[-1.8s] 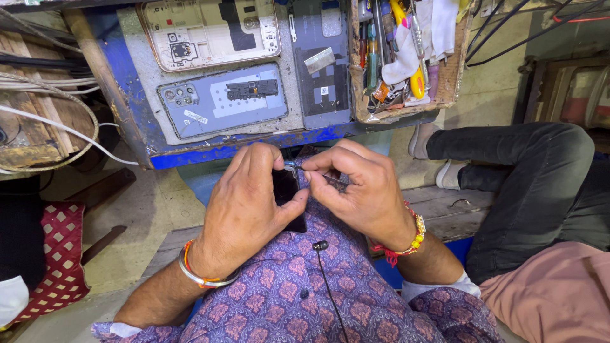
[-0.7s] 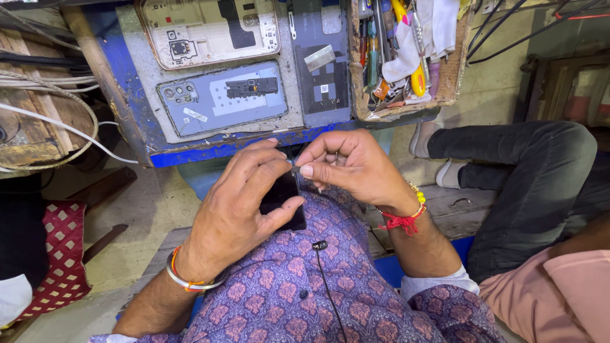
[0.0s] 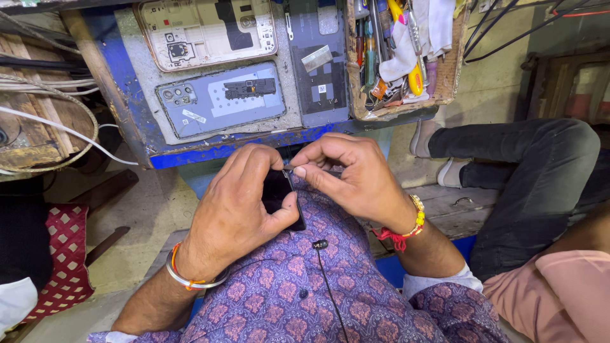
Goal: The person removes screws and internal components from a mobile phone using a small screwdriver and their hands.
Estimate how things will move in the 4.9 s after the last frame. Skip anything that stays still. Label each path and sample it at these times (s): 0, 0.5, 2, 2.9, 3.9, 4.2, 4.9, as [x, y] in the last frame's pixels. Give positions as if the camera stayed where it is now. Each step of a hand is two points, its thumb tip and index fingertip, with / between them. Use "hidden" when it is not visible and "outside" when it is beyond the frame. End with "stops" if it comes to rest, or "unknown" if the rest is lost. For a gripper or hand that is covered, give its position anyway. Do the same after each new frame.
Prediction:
blue phone chassis with battery: [289, 173] [287, 177] [276, 181] [282, 194] stops
phone display panel with pink backing: [281, 195] [282, 200] [274, 203] [279, 211] [285, 211] stops
thin metal blade: [315, 168] [319, 184] [318, 210] [343, 206] [321, 184] [315, 189] [312, 181]
left hand: [293, 198]/[276, 163] [274, 186]/[271, 162] [286, 186]/[261, 168] [306, 205]/[276, 151] [308, 202]/[273, 147] [308, 203]/[268, 149] [316, 203]/[274, 149]
right hand: [303, 170]/[299, 162] [303, 189]/[300, 181] [298, 220]/[304, 223] [346, 204]/[341, 191] [306, 193]/[304, 181] [304, 194]/[304, 184] [300, 188]/[298, 179]

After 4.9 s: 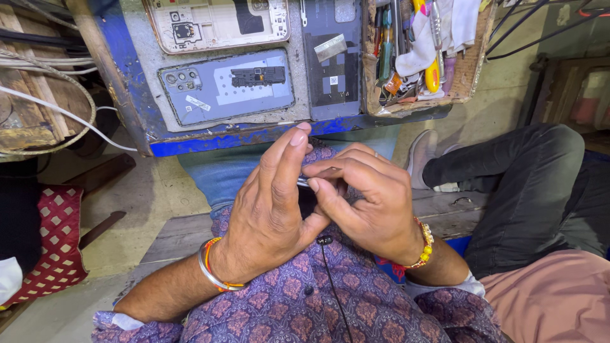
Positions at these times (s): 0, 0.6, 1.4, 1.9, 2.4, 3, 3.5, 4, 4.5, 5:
blue phone chassis with battery: [303, 183] [301, 182] [290, 177] [291, 180] [291, 175] [308, 184] [306, 180] [286, 180] [262, 173] [286, 168]
phone display panel with pink backing: [305, 200] [304, 199] [297, 196] [298, 198] [301, 196] [303, 205] [304, 204] [302, 177] [281, 168] [317, 161]
thin metal blade: [329, 172] [329, 174] [323, 165] [326, 175] [317, 169] [319, 181] [322, 172] [396, 69] [388, 28] outside
left hand: [331, 196]/[298, 136] [324, 192]/[288, 136] [331, 193]/[264, 147] [329, 197]/[267, 145] [335, 195]/[275, 145] [277, 174]/[327, 188] [273, 202]/[336, 194] [295, 210]/[305, 149] [286, 206]/[270, 137] [313, 204]/[277, 128]
right hand: [316, 179]/[315, 169] [315, 179]/[315, 173] [307, 176]/[308, 169] [310, 176]/[308, 172] [305, 176]/[301, 165] [323, 176]/[323, 179] [321, 168]/[319, 166] [382, 91]/[399, 67] outside [323, 212]/[328, 102]

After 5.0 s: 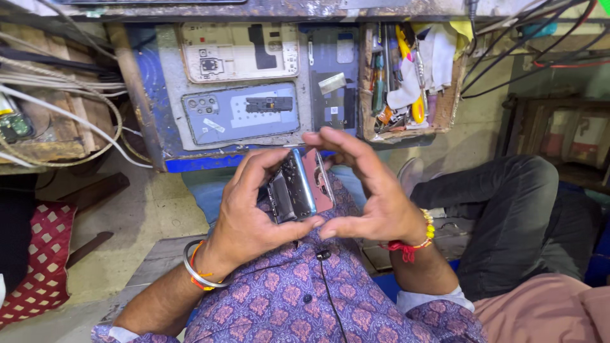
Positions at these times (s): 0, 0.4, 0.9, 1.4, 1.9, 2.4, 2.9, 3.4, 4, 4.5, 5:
blue phone chassis with battery: [291, 189] [292, 192] [290, 198] [302, 201] [303, 202] [258, 201] [243, 194] [311, 210] [314, 197] [296, 186] [283, 174]
phone display panel with pink backing: [319, 182] [325, 186] [326, 184] [313, 164] [310, 166] [306, 185] [282, 202] [337, 223] [339, 193] [304, 181] [300, 181]
thin metal blade: [371, 38] [364, 1] stops
left hand: [314, 221]/[285, 154] [312, 226]/[291, 154] [307, 227]/[282, 157] [306, 215]/[282, 166] [307, 213]/[285, 168] [298, 240]/[248, 161] [271, 252]/[259, 155] [322, 245]/[337, 248] [292, 206]/[283, 145] [315, 205]/[286, 133] [272, 176]/[279, 130]
right hand: [326, 226]/[330, 132] [326, 225]/[327, 139] [332, 223]/[334, 142] [325, 181]/[334, 132] [334, 166]/[333, 135] [312, 222]/[323, 163] [282, 247]/[298, 184] [349, 213]/[307, 181] [336, 225]/[318, 156] [299, 227]/[315, 148] [293, 223]/[311, 149]

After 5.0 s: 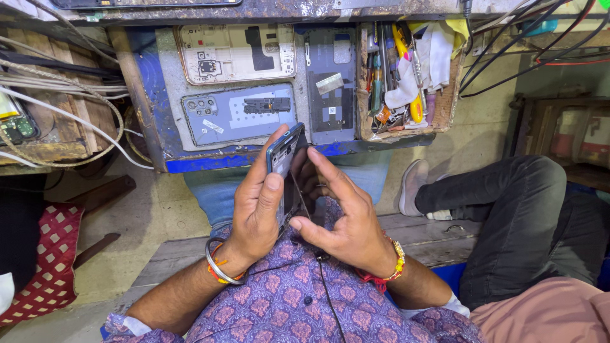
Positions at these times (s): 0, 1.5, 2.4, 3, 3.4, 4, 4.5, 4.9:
blue phone chassis with battery: [285, 173] [398, 100] [399, 106] stops
phone display panel with pink backing: [302, 181] [451, 173] [400, 146] [324, 148] [296, 166] [320, 196] [322, 197] [325, 202]
left hand: [273, 175]/[281, 130] [424, 129]/[456, 114] [352, 189]/[355, 167] [281, 148]/[287, 127] [250, 139]/[299, 102] [304, 184]/[320, 136] [318, 194]/[321, 137] [323, 197]/[325, 143]
right hand: [295, 222]/[313, 149] [495, 177]/[468, 141] [433, 159]/[419, 126] [346, 189]/[339, 171] [313, 212]/[301, 208] [327, 165]/[332, 152] stops

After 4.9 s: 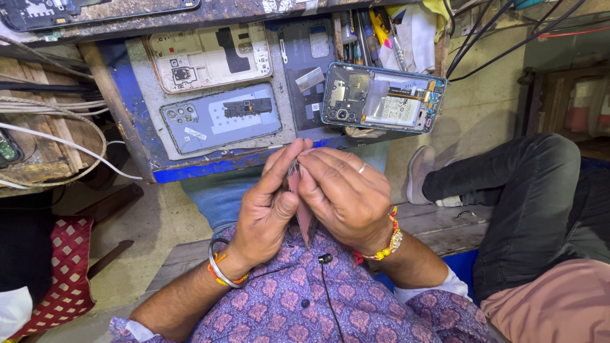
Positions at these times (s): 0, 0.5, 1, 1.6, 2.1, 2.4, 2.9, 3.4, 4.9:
phone display panel with pink backing: [302, 204] [298, 198] [281, 191] [264, 222] [266, 219] [259, 212] [264, 222] [278, 226] [282, 230]
thin metal blade: hidden hidden hidden hidden hidden [382, 90] [329, 177] [323, 187] [326, 198]
left hand: [298, 200]/[300, 142] [299, 210]/[300, 148] [273, 187]/[276, 138] [262, 188]/[273, 186] [271, 192]/[275, 183] [268, 185]/[272, 174] [286, 209]/[298, 197] [288, 213]/[305, 204] [290, 204]/[308, 205]
right hand: [303, 168]/[306, 155] [303, 175]/[306, 162] [302, 170]/[303, 158] [339, 8]/outside outside [392, 73]/[401, 82] [330, 190]/[337, 157] [326, 188]/[312, 180] [319, 202]/[310, 196]

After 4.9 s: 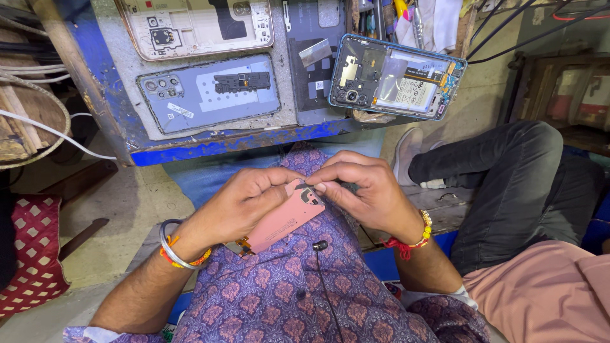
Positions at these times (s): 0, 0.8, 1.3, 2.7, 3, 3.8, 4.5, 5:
phone display panel with pink backing: [280, 217] [286, 221] [280, 198] [289, 204] [290, 202] [295, 202] [295, 205] [293, 207]
thin metal blade: [329, 184] [330, 192] [351, 166] [316, 176] [319, 180] [323, 169] [319, 162] [316, 162]
left hand: [290, 190]/[308, 191] [292, 198]/[313, 195] [278, 169]/[300, 164] [293, 182]/[288, 156] [297, 186]/[290, 153] [304, 182]/[301, 157] [302, 180]/[303, 152] [303, 180]/[302, 152]
right hand: [321, 188]/[312, 182] [325, 195]/[319, 189] [341, 173]/[338, 156] [311, 183]/[314, 172] [314, 185]/[317, 173] [318, 177]/[321, 167] [315, 168]/[314, 157] [316, 169]/[312, 157]

